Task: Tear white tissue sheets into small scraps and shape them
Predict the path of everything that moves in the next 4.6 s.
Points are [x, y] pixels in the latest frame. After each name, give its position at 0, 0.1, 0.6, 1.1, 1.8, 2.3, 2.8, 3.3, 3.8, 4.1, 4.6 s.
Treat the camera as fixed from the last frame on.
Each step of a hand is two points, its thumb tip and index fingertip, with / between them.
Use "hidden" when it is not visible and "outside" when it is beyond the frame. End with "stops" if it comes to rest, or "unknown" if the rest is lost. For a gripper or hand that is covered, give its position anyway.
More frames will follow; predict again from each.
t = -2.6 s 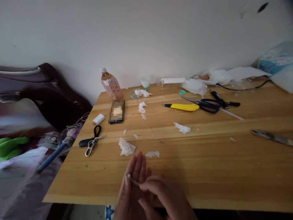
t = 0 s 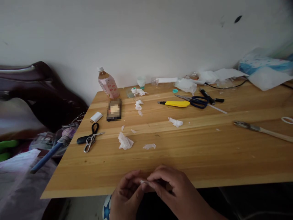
narrow twisted white tissue strip: [144, 182] [146, 183] [152, 182] [159, 180] stops
tiny white tissue bit: hidden hidden [141, 175] [144, 168] [147, 151] hidden hidden hidden hidden hidden hidden
left hand: [148, 182]/[139, 172] [151, 183]/[141, 173] [143, 172]/[136, 167] [145, 166]/[138, 165] [146, 148]/[145, 148] [140, 143]/[143, 143] [138, 142]/[141, 143] [139, 144]/[142, 144] [142, 150]/[145, 149] [142, 148]/[146, 147] [142, 146]/[145, 146]
right hand: [150, 181]/[147, 185] [153, 183]/[151, 188] [174, 167]/[162, 165] [180, 169]/[164, 166] [152, 153]/[148, 151] [151, 151]/[147, 152] [149, 148]/[144, 149] [149, 147]/[145, 149] [148, 147]/[144, 147] [150, 148]/[145, 148] [150, 148]/[145, 149]

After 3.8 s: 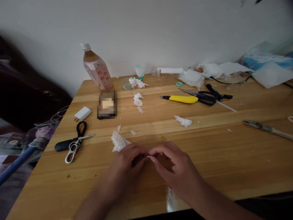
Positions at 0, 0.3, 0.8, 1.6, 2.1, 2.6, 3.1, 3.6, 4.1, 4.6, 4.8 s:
thin flat white tissue scrap: [150, 156] [149, 155] [150, 153] [151, 153] [151, 152] [152, 152] [151, 153] [150, 152] [153, 151] stops
left hand: [145, 157]/[150, 156] [146, 156]/[150, 155] [145, 153]/[149, 152] [146, 152]/[148, 154] [145, 153]/[150, 152] [144, 155]/[150, 155] [135, 157]/[147, 153] [139, 162]/[150, 155] [137, 159]/[149, 152] stops
right hand: [155, 156]/[151, 157] [157, 156]/[152, 157] [156, 156]/[151, 157] [157, 156]/[151, 155] [156, 156]/[152, 155] [157, 152]/[154, 154] [157, 153]/[154, 156] [157, 153]/[153, 155] [158, 152]/[153, 149] [166, 159]/[153, 152] [166, 160]/[154, 154]

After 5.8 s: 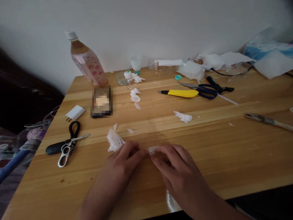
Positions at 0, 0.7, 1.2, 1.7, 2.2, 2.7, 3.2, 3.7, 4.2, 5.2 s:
thin flat white tissue scrap: [152, 150] [152, 149] [152, 149] [150, 149] [150, 149] [150, 146] [146, 150] [149, 148] [148, 148] [138, 145]
left hand: [135, 159]/[148, 153] [134, 158]/[147, 151] [139, 160]/[149, 151] [129, 164]/[147, 148] [154, 182]/[154, 149] [154, 186]/[150, 145] [139, 161]/[143, 147] [144, 171]/[154, 154] [141, 170]/[153, 153] [136, 155]/[138, 149]
right hand: [162, 161]/[149, 154] [166, 161]/[150, 150] [163, 160]/[150, 151] [190, 158]/[178, 139] [206, 154]/[197, 137] [200, 153]/[191, 139] [200, 153]/[190, 141] [200, 153]/[190, 141] [198, 154]/[189, 141] [198, 155]/[189, 142]

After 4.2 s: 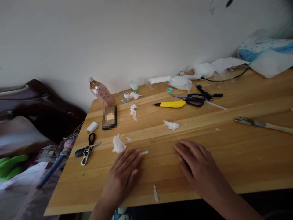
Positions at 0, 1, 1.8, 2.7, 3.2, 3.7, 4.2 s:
thin flat white tissue scrap: [144, 153] [137, 150] [153, 134] [154, 132] [154, 133] [156, 134] [155, 136]
left hand: [134, 168]/[142, 155] [131, 156]/[133, 153] [146, 133]/[148, 121] [151, 134]/[148, 117] [153, 133]/[149, 121] [153, 130]/[151, 127] [152, 134]/[150, 125]
right hand: [183, 157]/[175, 146] [182, 158]/[175, 147] [154, 129]/[150, 119] [157, 132]/[151, 121] [158, 130]/[151, 120] [159, 129]/[154, 120] [157, 131]/[153, 124]

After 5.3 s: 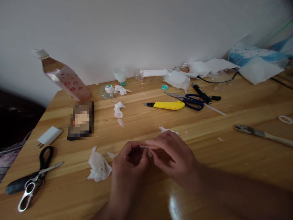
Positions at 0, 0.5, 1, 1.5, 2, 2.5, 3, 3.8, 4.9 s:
left hand: [147, 150]/[146, 146] [146, 147]/[144, 145] [146, 145]/[142, 144] [147, 146]/[144, 145] [146, 149]/[144, 145] [148, 149]/[141, 138] [147, 149]/[144, 147] [147, 149]/[146, 148] [149, 148]/[149, 146]
right hand: [154, 149]/[146, 144] [160, 142]/[154, 138] [153, 149]/[149, 140] [153, 148]/[147, 139] [156, 150]/[148, 143] [153, 147]/[150, 138] [154, 148]/[149, 140] [152, 146]/[148, 140] [153, 144]/[150, 139]

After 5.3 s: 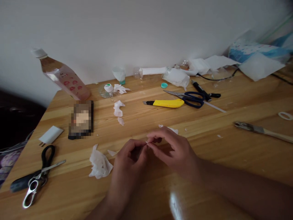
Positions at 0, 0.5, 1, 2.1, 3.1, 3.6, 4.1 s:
thin flat white tissue scrap: [147, 144] [145, 144] [143, 144] [140, 143] [143, 144] [148, 148] [164, 164]
left hand: [149, 146]/[149, 145] [150, 146]/[149, 148] [140, 136]/[143, 139] [142, 139]/[137, 137] [141, 143]/[137, 146] [142, 154]/[150, 156] [165, 192]/[172, 178]
right hand: [152, 144]/[148, 140] [155, 156]/[143, 152] [163, 127]/[163, 126] [161, 143]/[162, 152] [152, 151]/[161, 159] [158, 142]/[154, 140] [162, 166]/[152, 151]

